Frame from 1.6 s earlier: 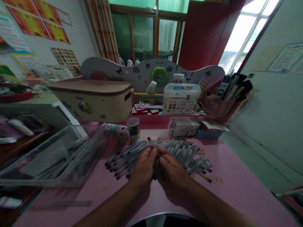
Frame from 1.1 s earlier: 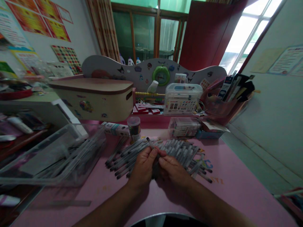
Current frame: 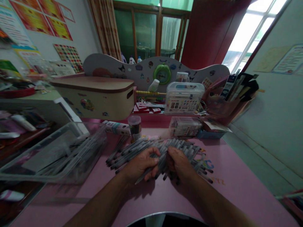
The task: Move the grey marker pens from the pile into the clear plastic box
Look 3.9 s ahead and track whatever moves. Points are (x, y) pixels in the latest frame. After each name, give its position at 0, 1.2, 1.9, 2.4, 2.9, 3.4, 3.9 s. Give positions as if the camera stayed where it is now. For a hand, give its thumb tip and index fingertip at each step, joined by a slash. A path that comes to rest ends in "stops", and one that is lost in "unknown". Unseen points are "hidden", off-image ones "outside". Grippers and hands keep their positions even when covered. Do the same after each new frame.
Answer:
grey marker pen: (149, 169) (150, 149) (150, 149) (150, 148) (147, 147) (120, 141) (146, 161)
left hand: (161, 157)/(158, 156) (153, 146)/(155, 148) (153, 145)/(154, 148) (153, 145)/(155, 148) (147, 142)/(149, 146) (119, 135)/(124, 136) (148, 147)/(148, 156)
right hand: (167, 147)/(169, 159) (164, 151)/(166, 153) (164, 151)/(165, 153) (166, 147)/(164, 157) (167, 156)/(167, 151) (165, 149)/(170, 154) (166, 153)/(161, 153)

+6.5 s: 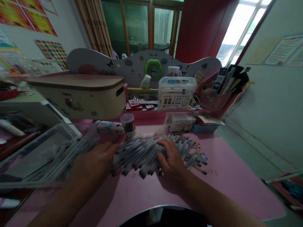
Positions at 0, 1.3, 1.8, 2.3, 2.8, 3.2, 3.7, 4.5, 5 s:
grey marker pen: hidden (148, 150) (147, 148) (146, 162) (142, 149) (144, 146) stops
right hand: (159, 154)/(156, 145) (153, 157)/(146, 164) (152, 157)/(146, 159) (160, 143)/(163, 151) (162, 142)/(167, 154) (159, 147)/(162, 153) (158, 148)/(160, 148) (159, 145)/(160, 148) (158, 145)/(160, 154)

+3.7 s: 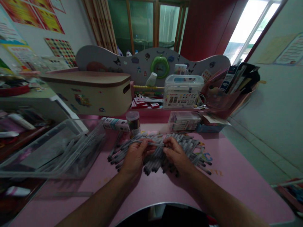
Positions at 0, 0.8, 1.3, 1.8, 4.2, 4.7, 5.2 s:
right hand: (163, 146)/(164, 147) (164, 143)/(164, 146) (163, 143)/(164, 152) (162, 148)/(164, 151) (167, 147)/(163, 140) stops

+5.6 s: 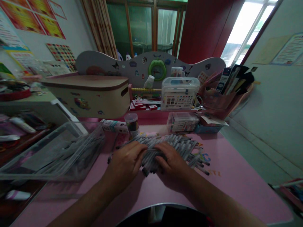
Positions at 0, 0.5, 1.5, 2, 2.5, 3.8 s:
left hand: (145, 151)/(148, 151) (157, 145)/(160, 146) (155, 147)/(157, 150) (156, 148)/(157, 151) (150, 142)/(152, 147) (150, 141)/(152, 143)
right hand: (157, 157)/(152, 148) (157, 151)/(149, 151) (153, 153)/(145, 153) (154, 154)/(147, 162) (153, 162)/(147, 158) (162, 144)/(165, 148)

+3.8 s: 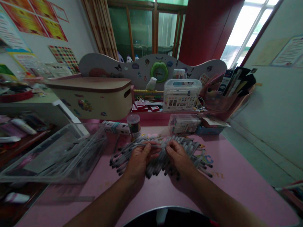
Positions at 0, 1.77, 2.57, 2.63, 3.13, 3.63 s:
grey marker pen: (151, 144) (151, 145) (145, 144) (139, 142) (149, 159) (158, 163)
left hand: (153, 143)/(155, 145) (153, 143)/(154, 144) (143, 138)/(147, 143) (137, 136)/(141, 140) (154, 145)/(154, 142) (161, 155)/(164, 156)

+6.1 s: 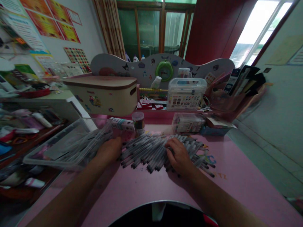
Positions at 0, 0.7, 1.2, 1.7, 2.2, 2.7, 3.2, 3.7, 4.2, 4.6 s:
grey marker pen: hidden hidden hidden (158, 144) (156, 144) (155, 144) (155, 144) (157, 145) (151, 142) (152, 163)
left hand: (122, 147)/(122, 145) (120, 146)/(121, 150) (147, 157)/(149, 158) (165, 146)/(167, 145) (161, 144)/(164, 148) (161, 144)/(163, 146) (161, 144)/(163, 145) (161, 143)/(161, 148) (153, 136)/(153, 140) (163, 153)/(162, 151)
right hand: (168, 149)/(164, 150) (168, 150)/(164, 150) (163, 155)/(158, 144) (163, 152)/(156, 146) (160, 152)/(151, 142) (160, 152)/(151, 145) (159, 151)/(150, 148) (160, 150)/(157, 160) (164, 146)/(161, 148) (167, 141)/(169, 153)

